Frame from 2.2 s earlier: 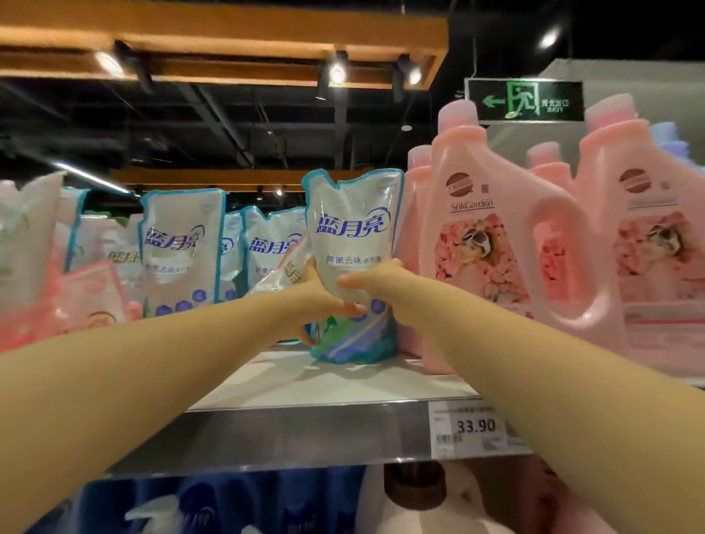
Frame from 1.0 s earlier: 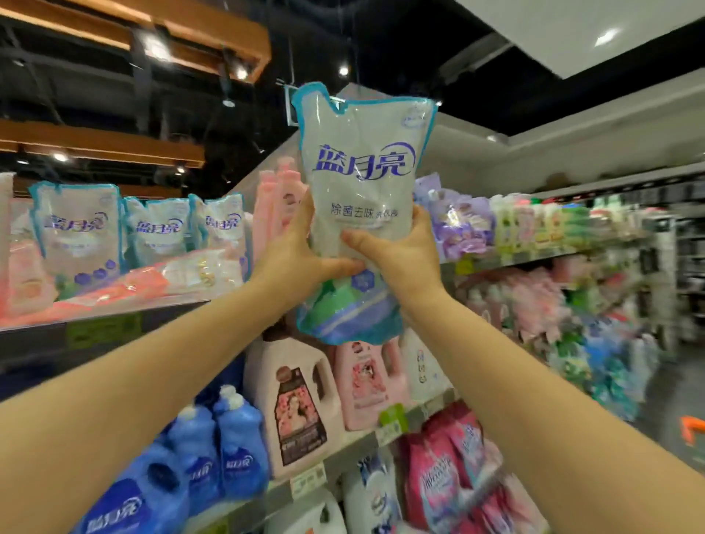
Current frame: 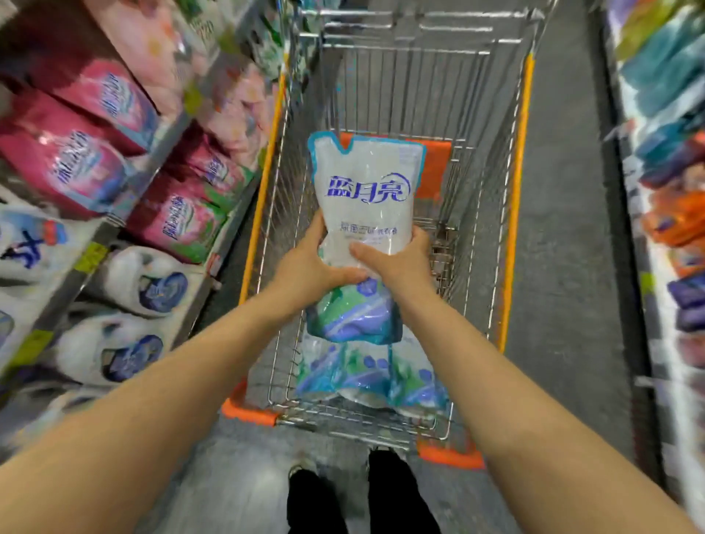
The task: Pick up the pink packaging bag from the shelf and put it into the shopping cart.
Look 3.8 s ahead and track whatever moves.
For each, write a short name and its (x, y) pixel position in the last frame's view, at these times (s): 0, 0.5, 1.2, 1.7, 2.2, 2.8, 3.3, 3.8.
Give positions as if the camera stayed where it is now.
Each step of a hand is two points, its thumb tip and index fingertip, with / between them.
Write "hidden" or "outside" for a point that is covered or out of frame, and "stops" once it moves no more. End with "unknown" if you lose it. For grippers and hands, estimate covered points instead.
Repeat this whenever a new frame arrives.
blue and white detergent pouch: (361, 237) (341, 357) (326, 352) stops
left hand: (363, 274)/(338, 207) (339, 383)/(319, 332) (316, 354)/(309, 337) (33, 247)/(60, 244) unknown
right hand: (348, 252)/(395, 230) (323, 371)/(344, 360) (320, 346)/(340, 332) (18, 239)/(33, 236) unknown

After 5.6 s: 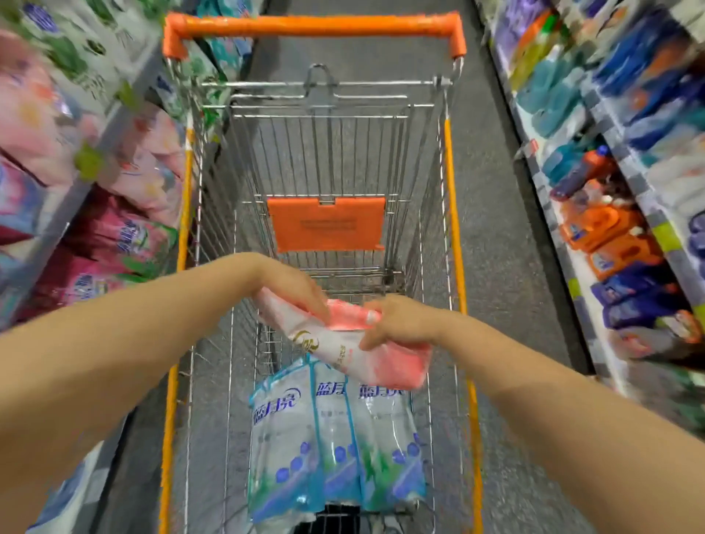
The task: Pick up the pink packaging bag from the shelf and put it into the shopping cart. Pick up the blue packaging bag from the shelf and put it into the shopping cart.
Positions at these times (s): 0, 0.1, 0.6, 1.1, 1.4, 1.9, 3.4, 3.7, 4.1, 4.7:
pink and white detergent pouch: (344, 339) (343, 349) (329, 349) (327, 344) (325, 344) (297, 347) stops
left hand: (327, 329)/(318, 332) (327, 331)/(318, 330) (312, 368)/(318, 347) (311, 351)/(311, 327) (312, 355)/(306, 327) (134, 424)/(121, 369) unknown
right hand: (361, 347)/(362, 333) (358, 346)/(358, 333) (360, 366)/(345, 343) (356, 363)/(342, 329) (339, 360)/(336, 326) (184, 410)/(200, 348) unknown

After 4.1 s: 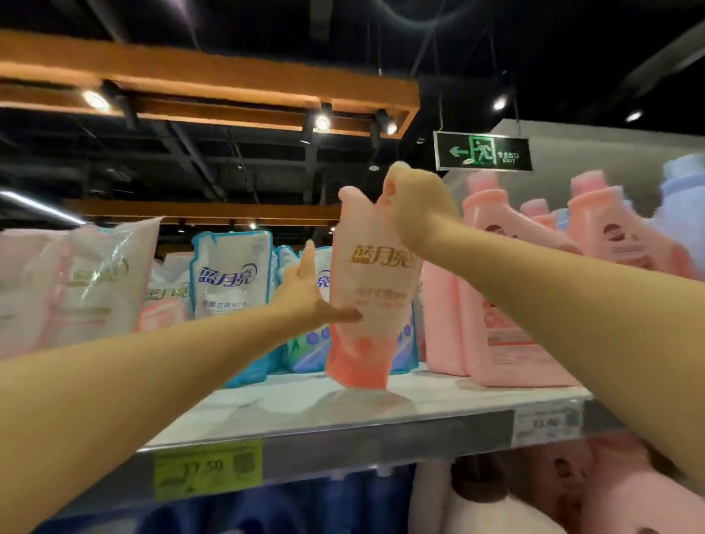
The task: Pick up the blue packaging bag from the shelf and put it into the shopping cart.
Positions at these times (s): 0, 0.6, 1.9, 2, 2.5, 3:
pink and white detergent pouch: (371, 286) outside hidden hidden hidden hidden

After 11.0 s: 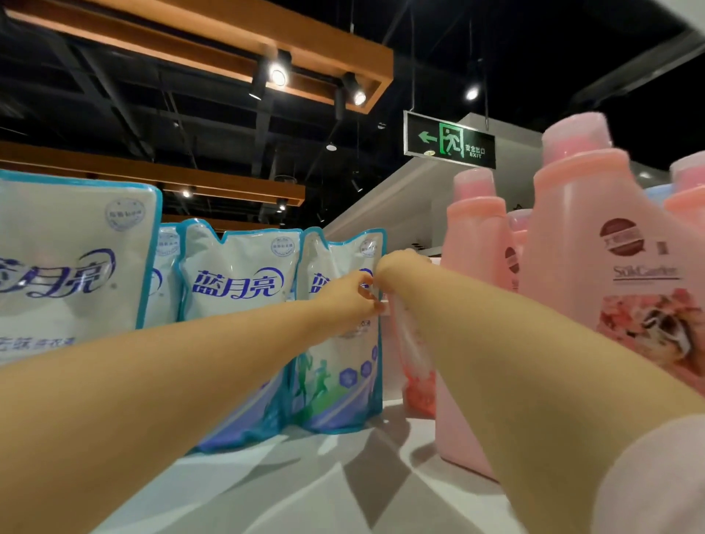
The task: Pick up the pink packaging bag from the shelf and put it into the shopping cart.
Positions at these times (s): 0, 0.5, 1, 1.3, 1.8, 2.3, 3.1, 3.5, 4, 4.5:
pink and white detergent pouch: (413, 347) (386, 336) (342, 319) (281, 210) hidden hidden hidden hidden hidden hidden

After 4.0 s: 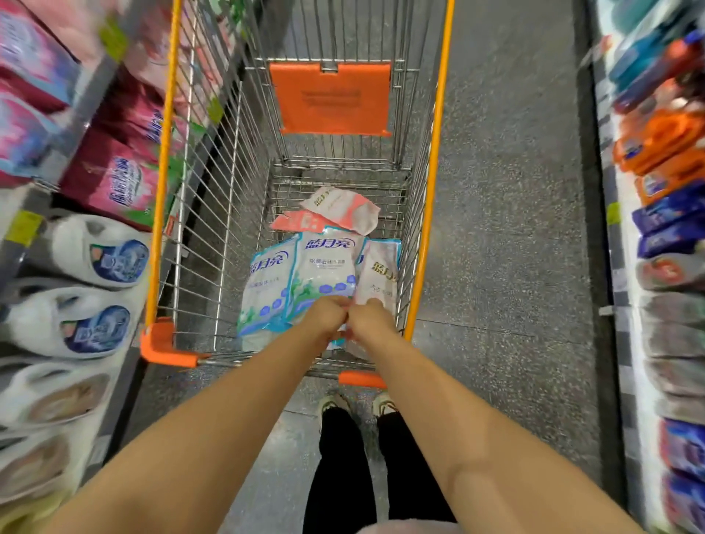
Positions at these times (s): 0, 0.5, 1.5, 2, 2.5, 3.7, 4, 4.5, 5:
pink and white detergent pouch: (376, 288) (360, 297) stops
pink and white detergent pouch: hidden hidden hidden hidden hidden hidden (268, 173) (300, 288) (263, 301)
left hand: (348, 318)/(361, 313) (131, 270)/(117, 252) unknown
right hand: (349, 308)/(360, 309) (134, 250)/(127, 237) unknown

